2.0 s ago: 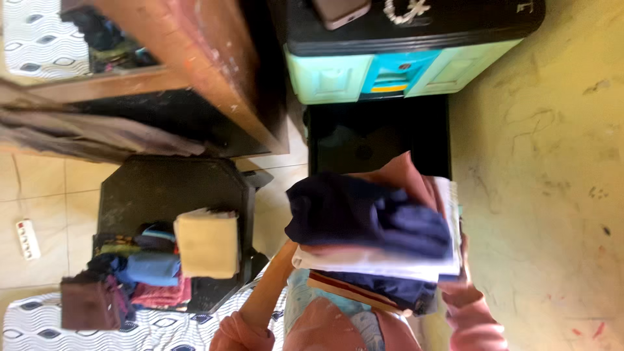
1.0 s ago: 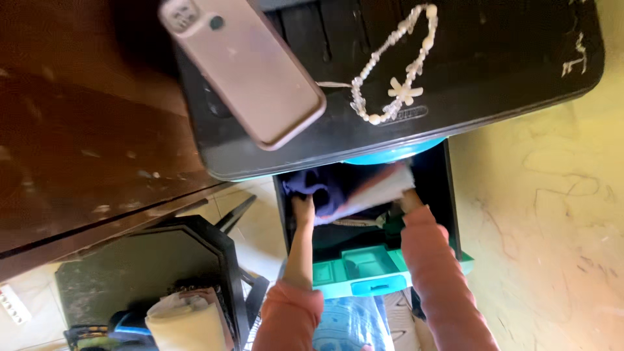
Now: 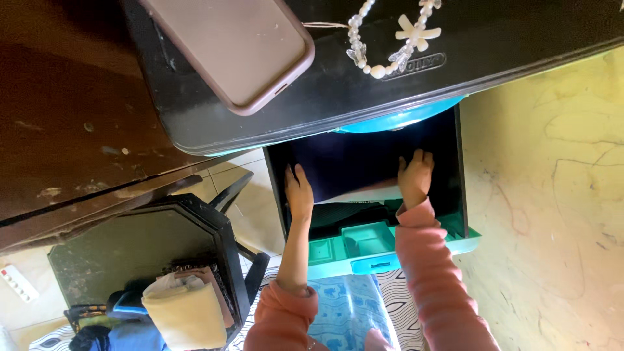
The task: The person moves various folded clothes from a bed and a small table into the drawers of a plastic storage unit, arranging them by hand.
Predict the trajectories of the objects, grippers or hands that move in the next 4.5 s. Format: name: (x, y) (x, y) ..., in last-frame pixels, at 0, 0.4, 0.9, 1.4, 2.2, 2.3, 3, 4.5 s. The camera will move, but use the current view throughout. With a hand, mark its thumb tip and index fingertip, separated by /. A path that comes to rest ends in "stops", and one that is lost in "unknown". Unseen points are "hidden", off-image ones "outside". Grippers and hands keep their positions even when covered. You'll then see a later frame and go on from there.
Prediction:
stack of folded clothes with navy top: (353, 166) (349, 177) (371, 183) (367, 181) (388, 167) (388, 167) (387, 165) (397, 161)
left hand: (302, 169)/(289, 165) (300, 180)/(283, 164) (335, 117)/(361, 118) (317, 128)/(340, 129) (337, 157)/(331, 142) (355, 161)/(346, 150) (337, 185)/(353, 161) (379, 183)/(360, 154)
right hand: (400, 158)/(415, 152) (393, 185)/(408, 183) (359, 221)/(365, 208) (367, 194)/(369, 196) (355, 172)/(369, 176) (345, 172)/(364, 177) (392, 196)/(414, 180) (422, 121)/(420, 123)

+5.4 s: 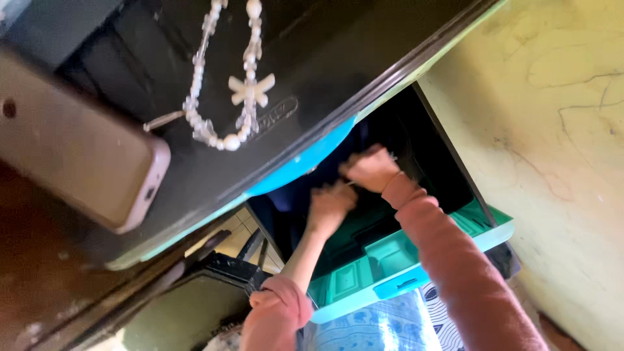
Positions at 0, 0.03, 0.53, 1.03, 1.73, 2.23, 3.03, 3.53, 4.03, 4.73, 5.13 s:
stack of folded clothes with navy top: (322, 177) (318, 176) (387, 145) stops
small folded blue cloth: hidden hidden outside outside outside outside outside outside outside outside (416, 336)
folded black garment with blue and red details: hidden hidden (161, 347) (161, 347) (161, 347) (161, 347) (208, 348) outside outside outside outside
left hand: (345, 202)/(342, 191) (346, 207)/(345, 202) (330, 200)/(313, 189) (332, 344)/(304, 335) outside outside (245, 332)/(257, 335) (246, 336)/(251, 331) outside (284, 344)/(304, 314) (421, 320)/(418, 288)
right hand: (351, 175)/(345, 163) (348, 181)/(341, 172) (356, 174)/(355, 166) (282, 216)/(281, 212) (251, 299)/(248, 295) (199, 247)/(202, 241) (233, 306)/(229, 280) (240, 324)/(239, 306) outside/(212, 344) outside/(320, 315) (464, 342)/(464, 313)

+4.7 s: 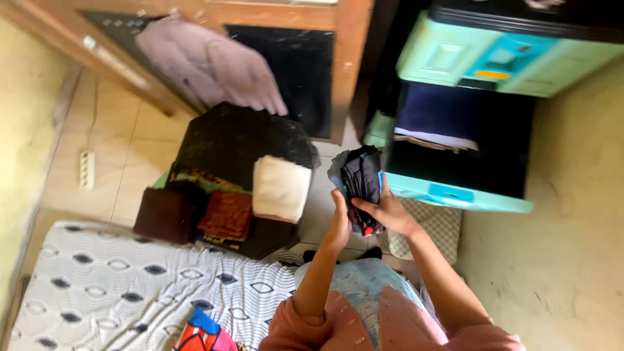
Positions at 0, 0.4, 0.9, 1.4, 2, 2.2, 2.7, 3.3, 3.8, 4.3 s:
small folded blue cloth: (338, 175) (464, 195) (492, 168) (446, 124) (411, 118) (435, 104) (481, 83) (452, 100) (492, 112) (492, 112)
folded black garment with blue and red details: (364, 187) (512, 211) (548, 191) (525, 144) (500, 94) (492, 78) hidden hidden hidden hidden
left hand: (337, 191)/(353, 186) (465, 195)/(456, 191) (492, 163)/(477, 162) (445, 126)/(435, 128) (407, 113)/(391, 113) (429, 101)/(421, 109) (456, 91)/(446, 85) (430, 105)/(425, 108) (440, 99)/(434, 99) (379, 173)/(384, 173)
right hand: (356, 203)/(384, 172) (497, 213)/(496, 202) (532, 195)/(561, 193) (472, 112)/(482, 87) (455, 104)/(461, 86) (473, 87)/(493, 72) (482, 83)/(496, 76) (458, 91)/(464, 81) (490, 98)/(503, 83) (416, 153)/(416, 142)

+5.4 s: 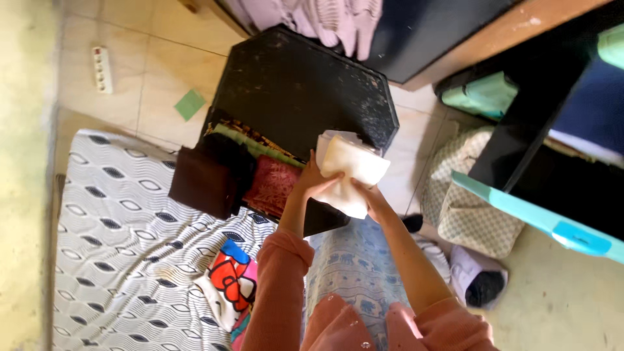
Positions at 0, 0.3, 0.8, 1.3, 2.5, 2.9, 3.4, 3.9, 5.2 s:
stack of folded cream and white cloths: (349, 175) (346, 176) (351, 169) (569, 168) (502, 145) (499, 138) (475, 136) (476, 139) (506, 140)
folded red patterned cloth: (273, 185) (273, 185) (273, 185) (273, 185) (273, 185) (273, 185) (273, 185) (273, 185) (255, 185)
left hand: (343, 178)/(309, 151) (337, 177)/(320, 165) (332, 173)/(328, 164) (525, 169)/(490, 137) (461, 153)/(450, 146) (474, 157)/(476, 125) (498, 161)/(516, 120) (495, 157)/(508, 124) (271, 200)/(270, 201)
right hand: (354, 182)/(356, 174) (350, 184)/(357, 177) (360, 181)/(361, 168) (540, 188)/(523, 176) (502, 146)/(510, 146) (495, 140)/(522, 137) (488, 140)/(463, 139) (499, 134)/(478, 132) (281, 175)/(277, 156)

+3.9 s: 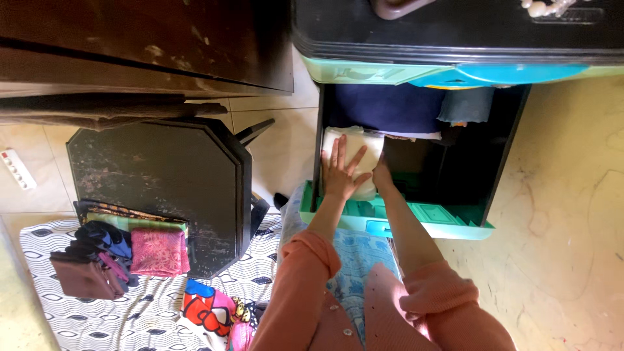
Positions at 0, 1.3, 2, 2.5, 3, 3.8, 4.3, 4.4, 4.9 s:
stack of folded cream and white cloths: (353, 162) (370, 142) stops
folded red patterned cloth: (159, 252) (186, 264) (194, 272) (141, 325) (142, 281) (128, 294) (159, 298) (175, 299) (222, 291)
stack of folded dark clothes with brown top: (88, 274) (88, 274) (88, 274) (88, 274) (138, 287) (127, 299) (143, 308) (154, 311) (182, 297)
left hand: (371, 176)/(365, 146) (211, 269)/(216, 267) (213, 271)/(225, 264) (163, 319)/(167, 309) (155, 288)/(179, 280) (137, 301)/(167, 280) (180, 297)/(200, 278) (196, 298)/(211, 279) (220, 301)/(217, 280)
right hand: (379, 146)/(367, 145) (207, 247)/(197, 232) (216, 262)/(210, 243) (166, 301)/(157, 281) (149, 267)/(145, 232) (125, 281)/(146, 254) (155, 298)/(157, 263) (172, 299)/(173, 266) (248, 277)/(252, 230)

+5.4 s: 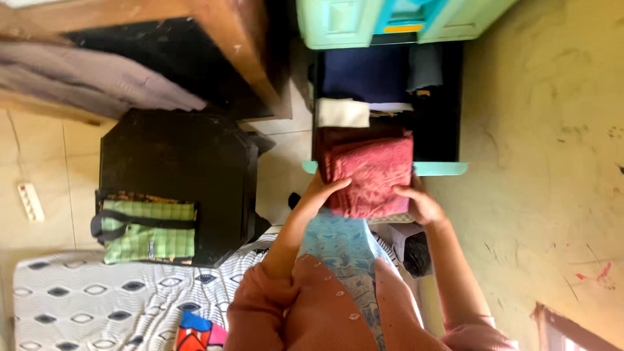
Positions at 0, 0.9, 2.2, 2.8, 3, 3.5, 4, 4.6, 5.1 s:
folded red patterned cloth: (369, 176) (400, 129) (391, 128) stops
stack of folded dark clothes with brown top: (356, 151) (388, 110) hidden hidden hidden hidden hidden hidden hidden
left hand: (349, 181)/(337, 156) (385, 130)/(362, 123) (349, 135)/(345, 113) (351, 132)/(348, 109) (356, 135)/(352, 112) (356, 137)/(352, 114) (315, 172)/(305, 158) (232, 280)/(236, 275) (240, 299)/(243, 296)
right hand: (396, 188)/(399, 160) (416, 129)/(411, 125) (355, 134)/(362, 111) (360, 128)/(367, 106) (373, 126)/(384, 108) (369, 131)/(385, 112) (344, 154)/(344, 146) (254, 234)/(257, 227) (217, 220)/(226, 218)

